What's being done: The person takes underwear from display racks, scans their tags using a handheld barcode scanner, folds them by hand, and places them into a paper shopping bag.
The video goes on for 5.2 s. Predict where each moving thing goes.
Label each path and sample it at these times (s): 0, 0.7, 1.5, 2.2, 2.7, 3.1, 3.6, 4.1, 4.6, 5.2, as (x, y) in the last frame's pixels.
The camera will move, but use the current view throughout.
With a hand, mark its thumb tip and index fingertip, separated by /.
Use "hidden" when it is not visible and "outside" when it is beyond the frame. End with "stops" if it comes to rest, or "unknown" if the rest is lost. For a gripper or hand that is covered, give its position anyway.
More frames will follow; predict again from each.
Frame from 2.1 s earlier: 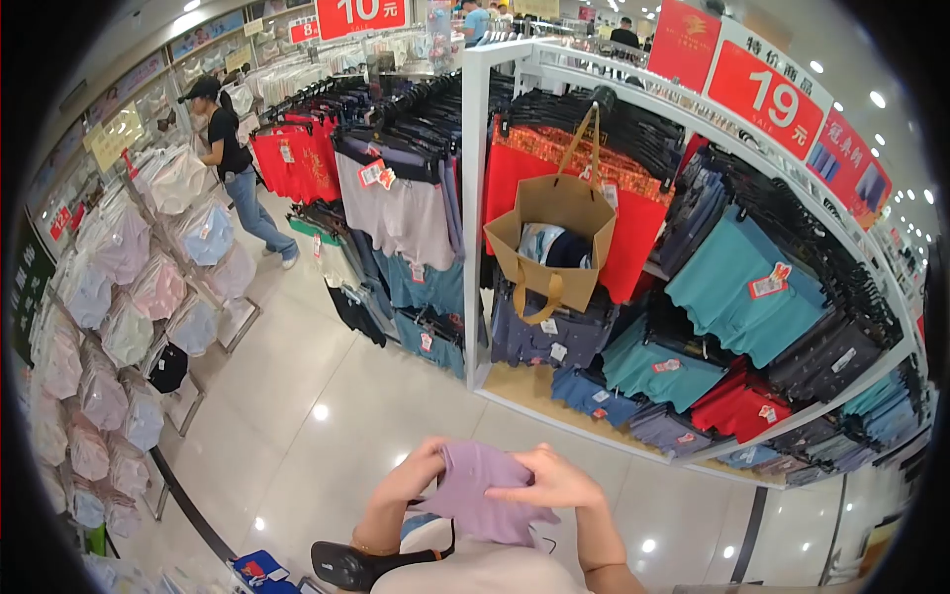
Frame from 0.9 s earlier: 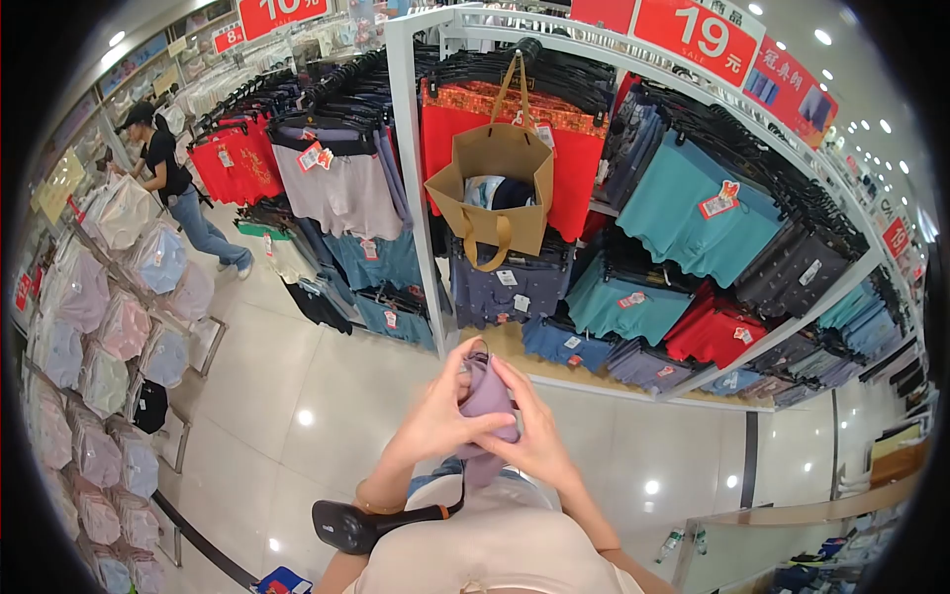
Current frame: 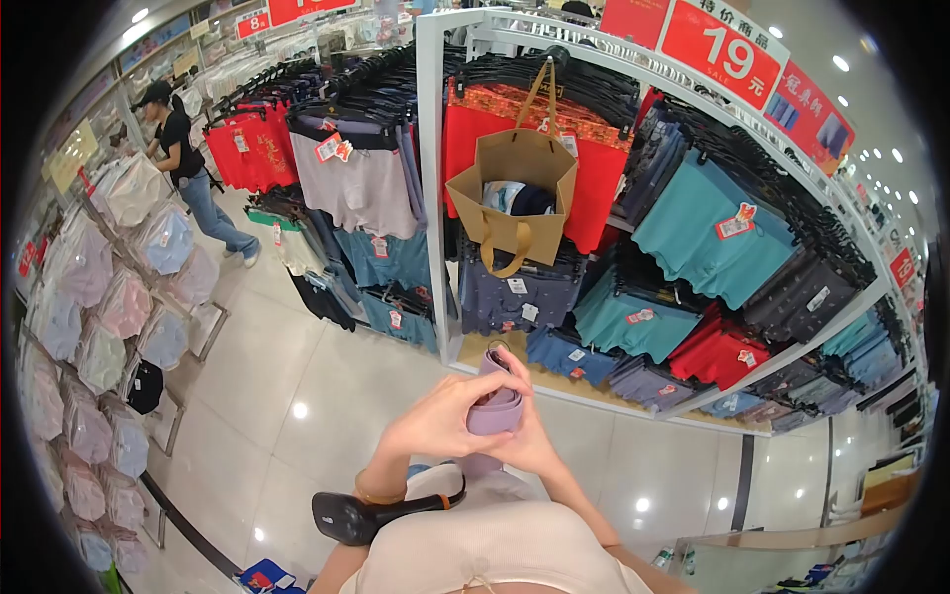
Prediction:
lavender underwear: (493, 411) (507, 433) (485, 399) (503, 396) (495, 365) (477, 253) (520, 178) (517, 185) (509, 200) (509, 200)
black and orange barcode scanner: (374, 515) (374, 526) (360, 509) (332, 494) (319, 440) (324, 293) (370, 206) (376, 202) (452, 156) (609, 403)
left hand: (510, 442)/(522, 396) (504, 419)/(500, 385) (485, 385)/(490, 373) (479, 403)/(487, 385) (472, 370)/(481, 332) (455, 229)/(464, 201) (497, 147)/(501, 133) (500, 158)/(502, 140) (488, 135)/(492, 135) (748, 382)/(749, 386)
right hand: (468, 441)/(502, 354) (520, 430)/(525, 400) (506, 443)/(500, 413) (519, 403)/(537, 386) (473, 381)/(522, 338) (462, 254)/(502, 223) (499, 162)/(540, 140) (507, 163)/(532, 129) (532, 227)/(522, 219) (625, 430)/(613, 410)

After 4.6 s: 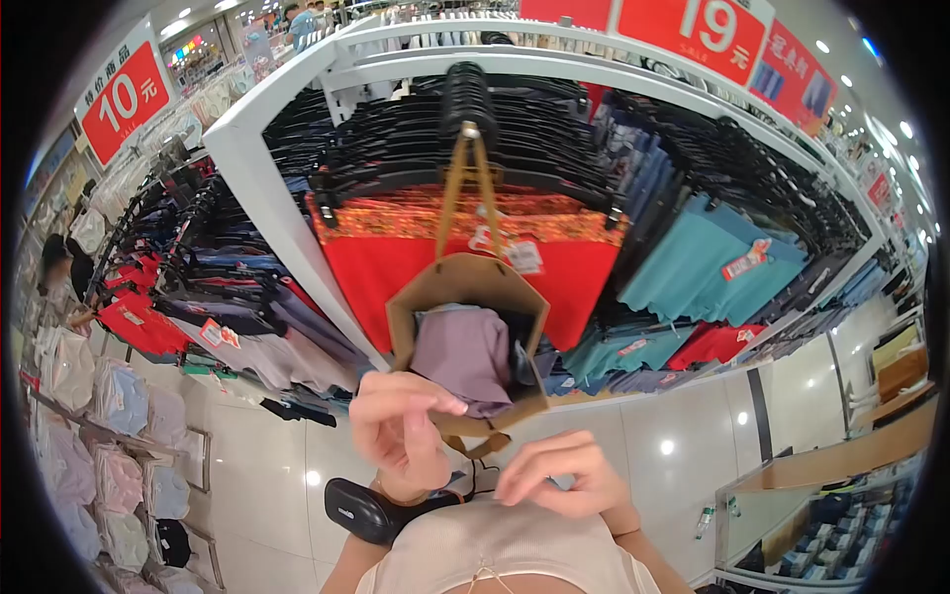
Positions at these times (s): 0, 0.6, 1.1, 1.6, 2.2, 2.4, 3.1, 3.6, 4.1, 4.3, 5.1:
black and orange barcode scanner: (386, 514) (637, 521) (762, 439) (817, 386) (824, 417) (827, 402) (815, 375) stops
left hand: (415, 408)/(420, 395) (769, 435)/(770, 435) (614, 462)/(614, 459) (740, 366)/(736, 368) (803, 392)/(799, 392) (803, 395)/(798, 394) (800, 393)/(794, 391) (810, 403)/(805, 401) (818, 402)/(815, 402) (825, 399)/(823, 399) (823, 406)/(820, 407)
right hand: (529, 490)/(514, 496) (657, 538)/(641, 517) (755, 457)/(753, 456) (814, 393)/(812, 393) (822, 418)/(820, 424) (826, 406)/(823, 413) (821, 382)/(819, 388) stops

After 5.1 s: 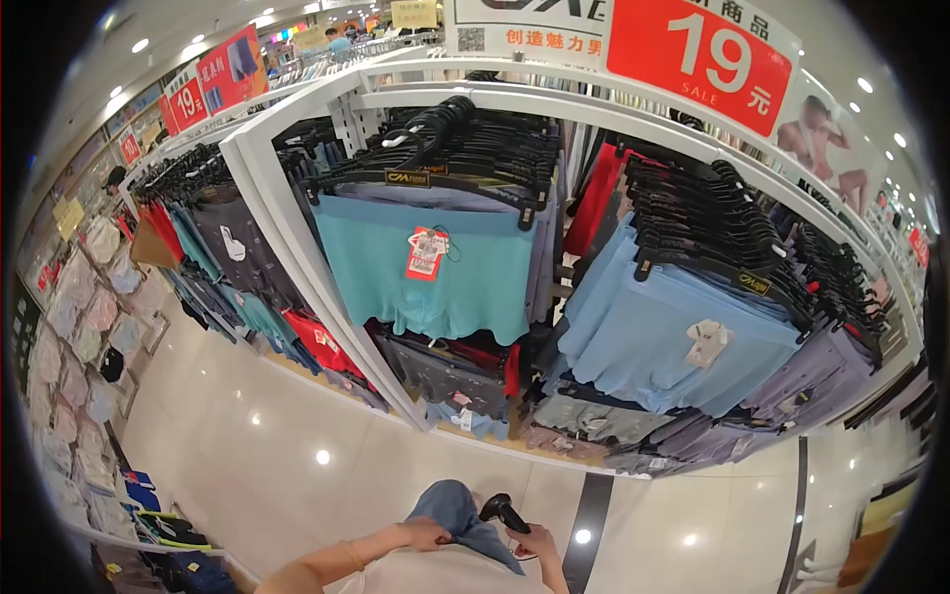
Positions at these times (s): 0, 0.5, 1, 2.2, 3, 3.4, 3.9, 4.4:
black and orange barcode scanner: (508, 515) (471, 528) (467, 532) (445, 529) (460, 545) (472, 541) (474, 558) (476, 563)
left hand: (440, 548)/(436, 545) (452, 543)/(445, 540) (453, 532)/(431, 508) (433, 535)/(453, 521) (477, 537)/(489, 531) (494, 529)/(504, 531) (485, 554)/(506, 552) (495, 563)/(511, 548)
right hand: (506, 532)/(517, 541) (470, 542)/(481, 549) (470, 549)/(478, 556) (467, 548)/(469, 534) (432, 569)/(446, 566) (442, 550)/(450, 556) (450, 568)/(462, 564) (449, 571)/(462, 571)

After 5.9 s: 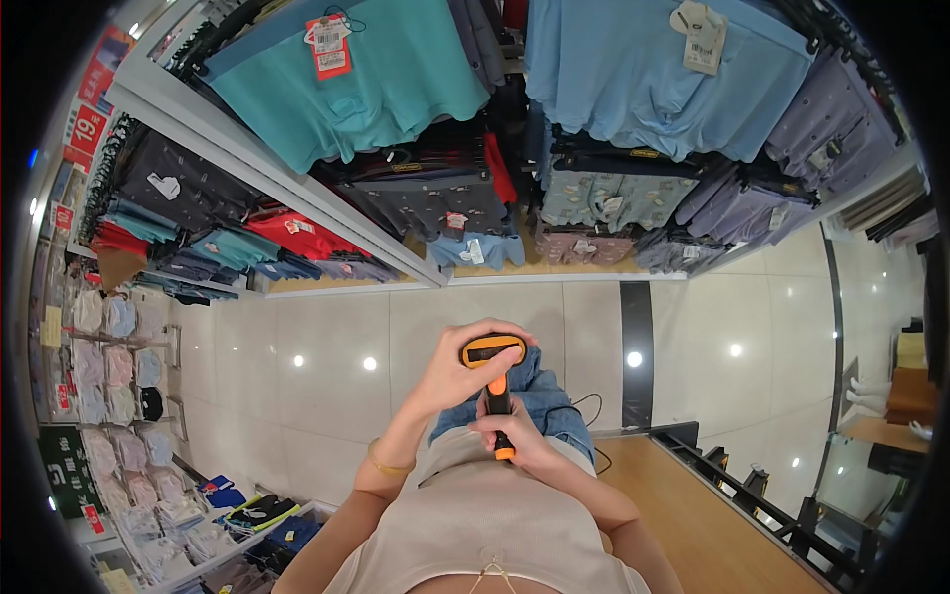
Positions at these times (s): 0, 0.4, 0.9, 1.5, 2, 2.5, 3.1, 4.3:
black and orange barcode scanner: (497, 386) (505, 378) (516, 376) (520, 379) (517, 385) (513, 368) (511, 368) (510, 385)
left hand: (516, 353)/(525, 340) (507, 340)/(519, 326) (505, 335)/(519, 321) (511, 333)/(516, 324) (519, 347)/(513, 330) (489, 313)/(498, 304) (521, 355)/(509, 318) (478, 373)/(492, 322)
right hand: (474, 424)/(484, 415) (479, 419)/(488, 410) (486, 417)/(499, 407) (490, 419)/(500, 408) (491, 413)/(506, 406) (523, 385)/(501, 395) (529, 387)/(493, 403) (540, 377)/(494, 375)

